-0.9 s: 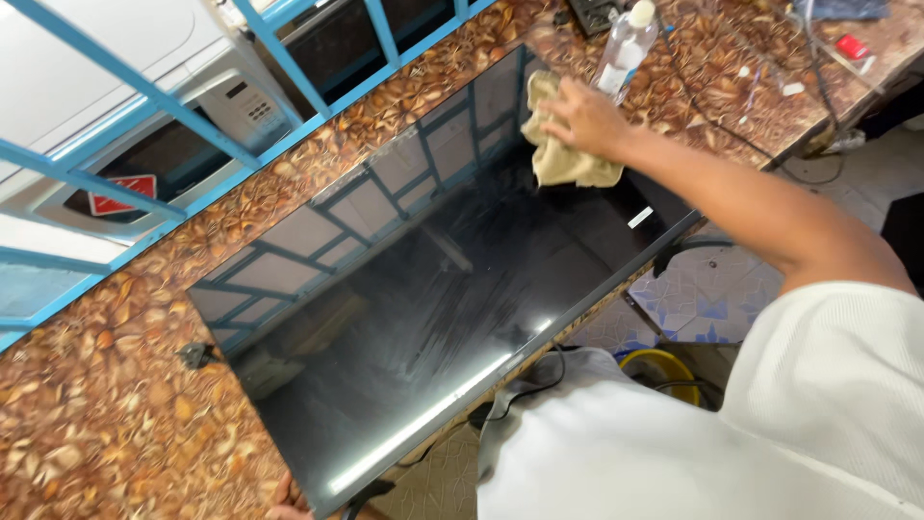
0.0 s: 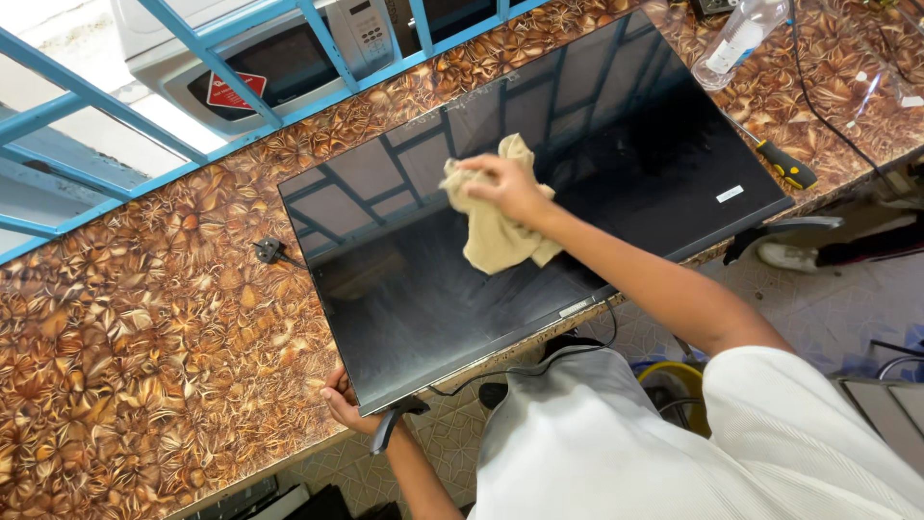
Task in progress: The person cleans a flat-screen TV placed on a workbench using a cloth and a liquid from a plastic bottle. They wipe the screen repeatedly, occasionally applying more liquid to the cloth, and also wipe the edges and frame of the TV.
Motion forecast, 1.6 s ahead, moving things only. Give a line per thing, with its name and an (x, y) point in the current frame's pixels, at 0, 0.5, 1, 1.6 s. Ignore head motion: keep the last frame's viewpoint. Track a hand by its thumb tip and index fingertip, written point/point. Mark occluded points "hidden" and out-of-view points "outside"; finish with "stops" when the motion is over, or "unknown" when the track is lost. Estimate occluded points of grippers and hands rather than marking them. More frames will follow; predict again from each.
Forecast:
beige cleaning cloth: (500, 217) (604, 143) (610, 157) (658, 183)
right hand: (470, 193)/(461, 171) (593, 136)/(623, 105) (614, 183)/(599, 133) (660, 210)/(660, 157)

